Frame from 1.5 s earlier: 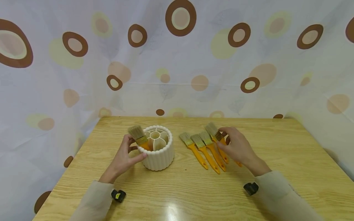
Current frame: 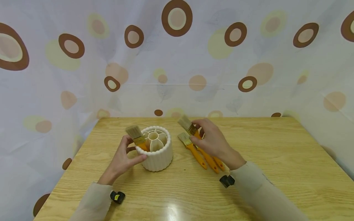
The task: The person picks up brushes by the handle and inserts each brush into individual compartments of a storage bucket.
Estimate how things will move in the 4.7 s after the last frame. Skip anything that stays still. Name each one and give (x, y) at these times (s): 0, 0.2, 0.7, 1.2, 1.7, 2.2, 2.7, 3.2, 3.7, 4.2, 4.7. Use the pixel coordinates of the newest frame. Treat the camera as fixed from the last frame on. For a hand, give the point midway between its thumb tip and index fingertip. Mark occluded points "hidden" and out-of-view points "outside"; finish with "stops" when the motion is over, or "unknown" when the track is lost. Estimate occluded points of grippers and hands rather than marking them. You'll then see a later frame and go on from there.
orange-handled paintbrush: (193, 130) (191, 129) (183, 126) (176, 125) (168, 122) (160, 119) (155, 119) (153, 119) (151, 122) (151, 125) (150, 129)
right hand: (194, 129) (192, 128) (185, 126) (178, 124) (171, 122) (163, 119) (158, 117) (156, 117) (154, 120) (154, 122) (154, 127)

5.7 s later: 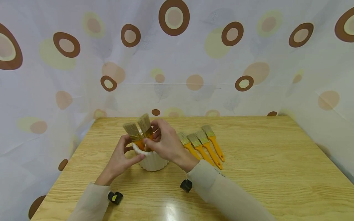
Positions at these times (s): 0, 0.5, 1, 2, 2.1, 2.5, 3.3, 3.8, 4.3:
orange-handled paintbrush: (148, 133) (148, 136) (148, 140) (143, 144) (140, 141) stops
right hand: (151, 132) (152, 136) (153, 139) (156, 138) (158, 137) (166, 134) (181, 130) (191, 126) (199, 123)

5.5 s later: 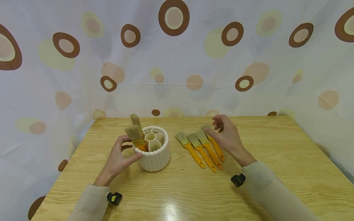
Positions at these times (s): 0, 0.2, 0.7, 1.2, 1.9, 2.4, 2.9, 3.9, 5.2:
right hand: (211, 124) (212, 124) (216, 124) (217, 126) (216, 128) (215, 128) (214, 129) (214, 133) (216, 138)

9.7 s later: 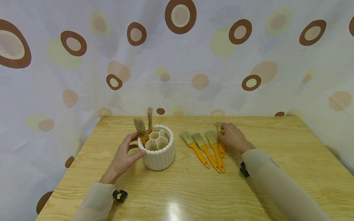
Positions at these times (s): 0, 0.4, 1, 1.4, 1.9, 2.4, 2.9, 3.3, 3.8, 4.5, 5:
orange-handled paintbrush: (221, 133) (223, 133) (223, 131) (224, 131) (227, 133) (226, 130) (226, 130) (226, 131) (224, 132) (218, 132) (211, 132)
right hand: (222, 132) (225, 133) (224, 134) (226, 134) (229, 134) (228, 131) (227, 130) (228, 131) (226, 132) (219, 132) (212, 132)

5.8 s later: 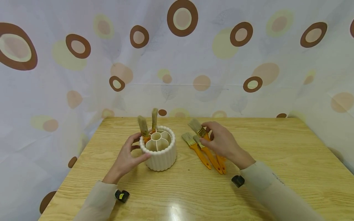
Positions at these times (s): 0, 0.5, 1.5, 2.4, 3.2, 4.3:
orange-handled paintbrush: (202, 133) (196, 130) (177, 126) (159, 118) (149, 114) (149, 133)
right hand: (203, 132) (197, 130) (179, 125) (162, 118) (152, 114) (152, 133)

